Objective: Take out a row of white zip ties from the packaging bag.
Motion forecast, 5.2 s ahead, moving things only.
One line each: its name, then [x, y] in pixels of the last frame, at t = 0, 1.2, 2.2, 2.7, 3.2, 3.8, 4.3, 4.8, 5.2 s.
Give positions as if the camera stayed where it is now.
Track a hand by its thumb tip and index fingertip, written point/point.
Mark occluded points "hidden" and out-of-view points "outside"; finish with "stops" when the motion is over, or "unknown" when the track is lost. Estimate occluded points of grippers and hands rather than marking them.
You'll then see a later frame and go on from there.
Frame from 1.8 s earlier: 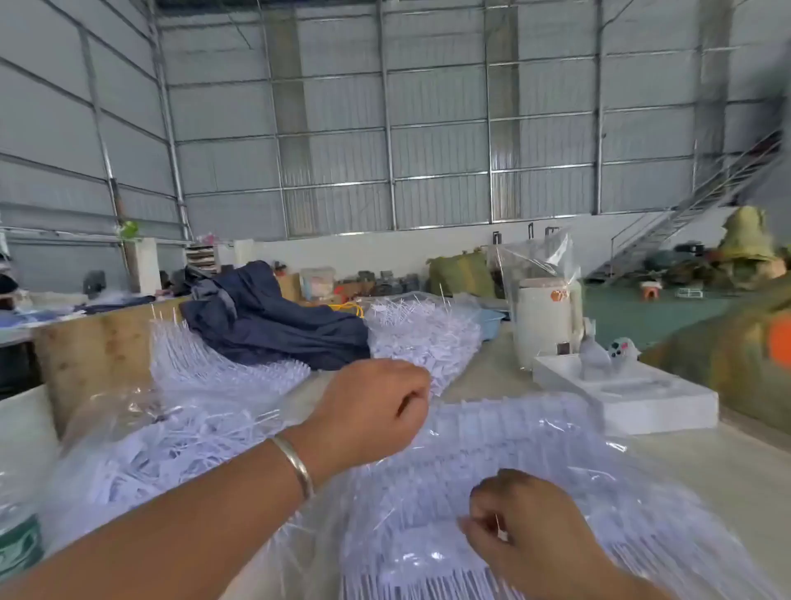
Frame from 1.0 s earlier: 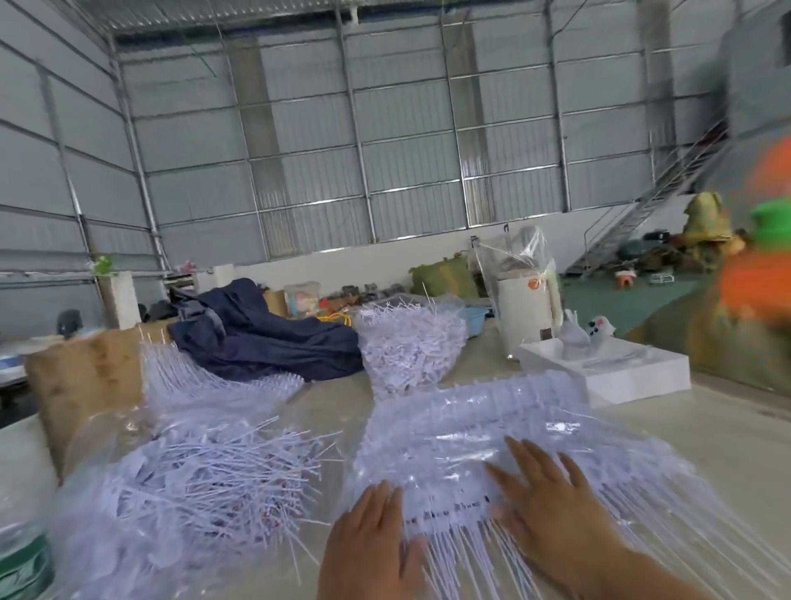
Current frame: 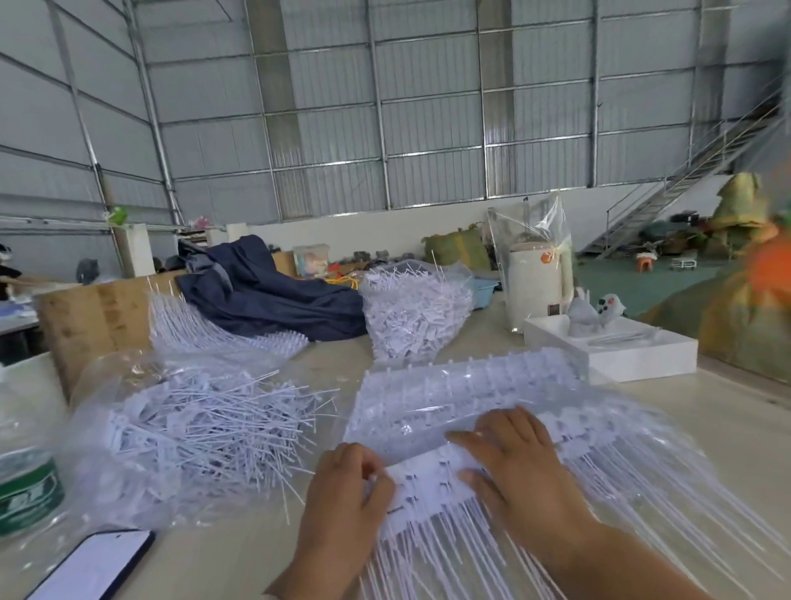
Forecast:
row of white zip ties: [433, 470] [469, 462] [425, 490] [425, 467] [438, 468] [435, 475] [439, 512] [431, 465] [439, 474]
left hand: [384, 468]/[383, 474] [368, 434]/[376, 473] [416, 475]/[407, 502] [420, 501]/[405, 481] [431, 485]/[414, 494] [419, 475]/[405, 486] [424, 521]/[404, 520] [414, 469]/[403, 479] [444, 481]/[426, 484]
right hand: [460, 469]/[451, 440] [558, 389]/[627, 421] [425, 479]/[440, 496] [432, 469]/[446, 494] [451, 462]/[457, 470] [445, 467]/[440, 460] [450, 491]/[445, 490] [446, 465]/[479, 474] [440, 471]/[454, 464]

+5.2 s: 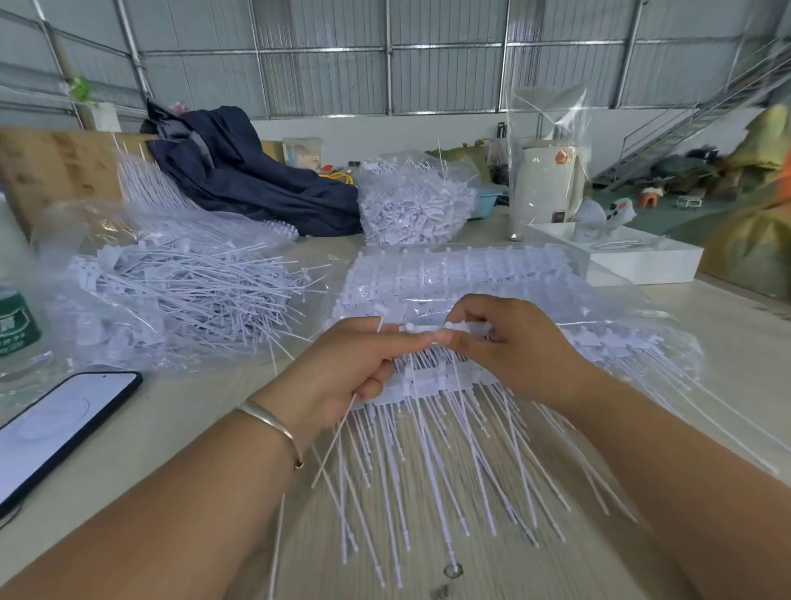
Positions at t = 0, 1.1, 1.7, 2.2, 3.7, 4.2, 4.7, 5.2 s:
row of white zip ties: [433, 332] [429, 306] [431, 321] [438, 329] [434, 305] [428, 319] [428, 333] [431, 303]
left hand: [437, 335]/[418, 341] [410, 303]/[406, 317] [398, 295]/[383, 323] [430, 327]/[411, 341] [419, 304]/[397, 317] [398, 308]/[388, 323] [426, 332]/[421, 327] [407, 317]/[377, 322]
right hand: [434, 327]/[448, 327] [450, 304]/[454, 317] [448, 318]/[457, 322] [458, 317]/[447, 327] [446, 299]/[479, 305] [438, 312]/[466, 325] [435, 327]/[445, 325] [449, 297]/[466, 319]

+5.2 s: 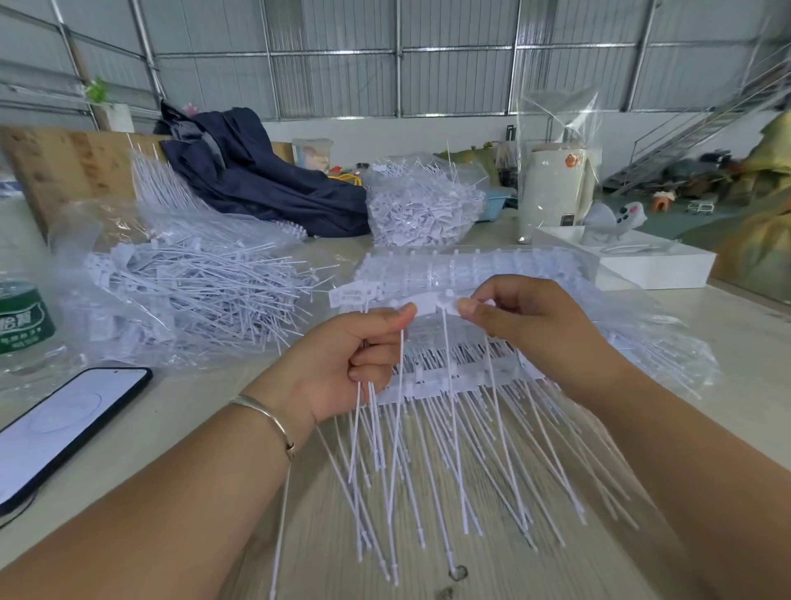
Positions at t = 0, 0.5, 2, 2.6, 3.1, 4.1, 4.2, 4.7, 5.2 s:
left hand: [415, 318]/[384, 323] [454, 303]/[468, 315] [418, 299]/[396, 319] [427, 299]/[419, 316] [389, 272]/[387, 325] [422, 297]/[387, 313] [422, 298]/[385, 316] [446, 320]/[432, 326] [411, 315]/[385, 324]
right hand: [457, 298]/[473, 321] [449, 293]/[455, 334] [462, 296]/[493, 326] [456, 285]/[478, 303] [475, 287]/[485, 283] [461, 295]/[492, 318] [465, 297]/[488, 321] [439, 308]/[450, 343] [455, 304]/[460, 300]

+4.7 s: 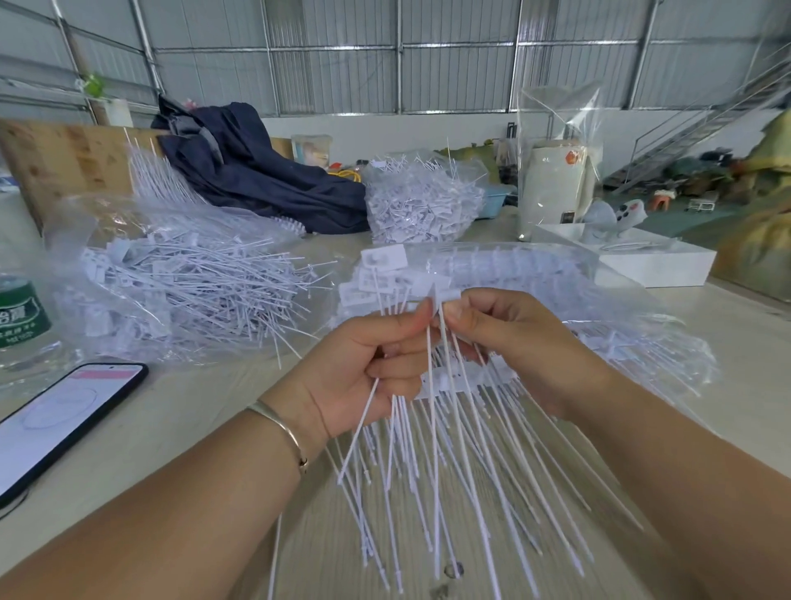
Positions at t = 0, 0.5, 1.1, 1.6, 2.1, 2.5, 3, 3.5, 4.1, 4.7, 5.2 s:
row of white zip ties: [439, 307] [436, 308] [432, 349] [430, 323] [439, 312] [439, 298] [444, 301] [445, 312] [474, 355] [448, 336] [455, 321]
left hand: [444, 316]/[429, 322] [409, 311]/[382, 320] [409, 342]/[386, 344] [399, 296]/[399, 330] [429, 298]/[409, 320] [423, 298]/[388, 312] [453, 293]/[457, 310] [431, 320]/[398, 325] [452, 357]/[420, 358] [409, 301]/[398, 338] [444, 339]/[436, 344]
right hand: [436, 304]/[448, 340] [453, 300]/[458, 296] [457, 330]/[469, 337] [475, 312]/[478, 322] [462, 312]/[460, 316] [451, 300]/[498, 325] [446, 298]/[460, 326] [468, 300]/[454, 293] [495, 339]/[483, 344] [460, 326]/[458, 325] [474, 307]/[473, 290]

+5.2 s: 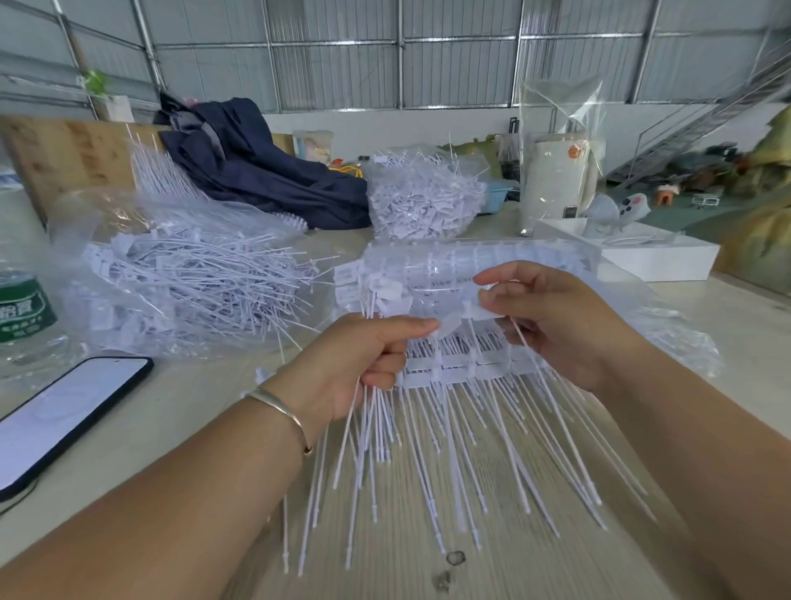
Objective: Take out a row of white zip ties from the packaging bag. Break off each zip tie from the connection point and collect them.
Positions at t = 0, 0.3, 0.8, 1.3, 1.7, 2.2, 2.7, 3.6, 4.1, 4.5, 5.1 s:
row of white zip ties: [457, 314] [450, 308] [453, 306] [449, 303] [471, 298] [446, 315] [442, 295] [425, 317] [413, 305] [363, 310] [383, 276]
left hand: [446, 333]/[438, 337] [432, 319]/[404, 327] [451, 307]/[422, 324] [437, 315]/[411, 322] [434, 325]/[429, 328] [445, 310]/[426, 329] [433, 307]/[402, 318] [426, 301]/[424, 322] [458, 312]/[422, 328] [378, 269]/[386, 308] [426, 267]/[428, 308]
right hand: [476, 300]/[475, 283] [467, 308]/[461, 288] [455, 307]/[444, 325] [473, 296]/[467, 296] [486, 279]/[484, 294] [456, 303]/[479, 329] [473, 299]/[487, 310] [466, 291]/[482, 309] [451, 293]/[453, 311] [400, 367]/[374, 337] [404, 338]/[417, 369]

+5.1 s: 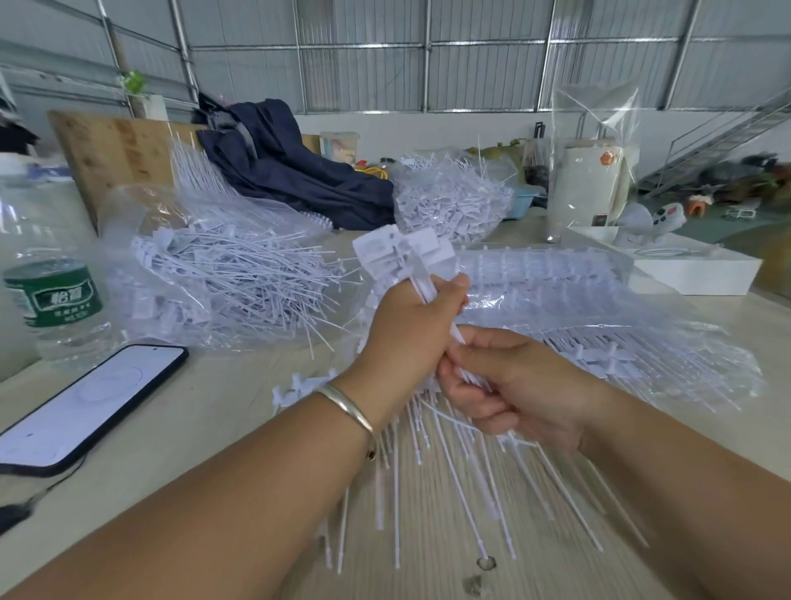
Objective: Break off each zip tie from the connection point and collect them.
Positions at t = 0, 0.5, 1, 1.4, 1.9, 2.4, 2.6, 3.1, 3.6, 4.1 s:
row of white zip ties: [420, 278] [386, 278] [231, 240] [201, 242] hidden hidden hidden hidden hidden hidden
row of white zip ties: [457, 384] [457, 384] [457, 384] [457, 384] [457, 384] [447, 373] [440, 357] [453, 333] [456, 363] [436, 367]
left hand: [463, 271]/[463, 312] [273, 260]/[262, 253] [224, 294]/[229, 272] [216, 313]/[232, 282] [274, 298]/[285, 292] [424, 387]/[407, 366] [429, 383]/[408, 362] [410, 348]/[392, 359] [428, 354]/[411, 359] [423, 359]/[423, 367]
right hand: [439, 340]/[451, 372] [417, 319]/[439, 352] [270, 254]/[268, 260] [241, 251]/[234, 233] [322, 224]/[305, 212] [481, 350]/[465, 347] [472, 366]/[469, 360] [498, 332]/[523, 317] [552, 338]/[508, 311] [453, 352]/[468, 368]

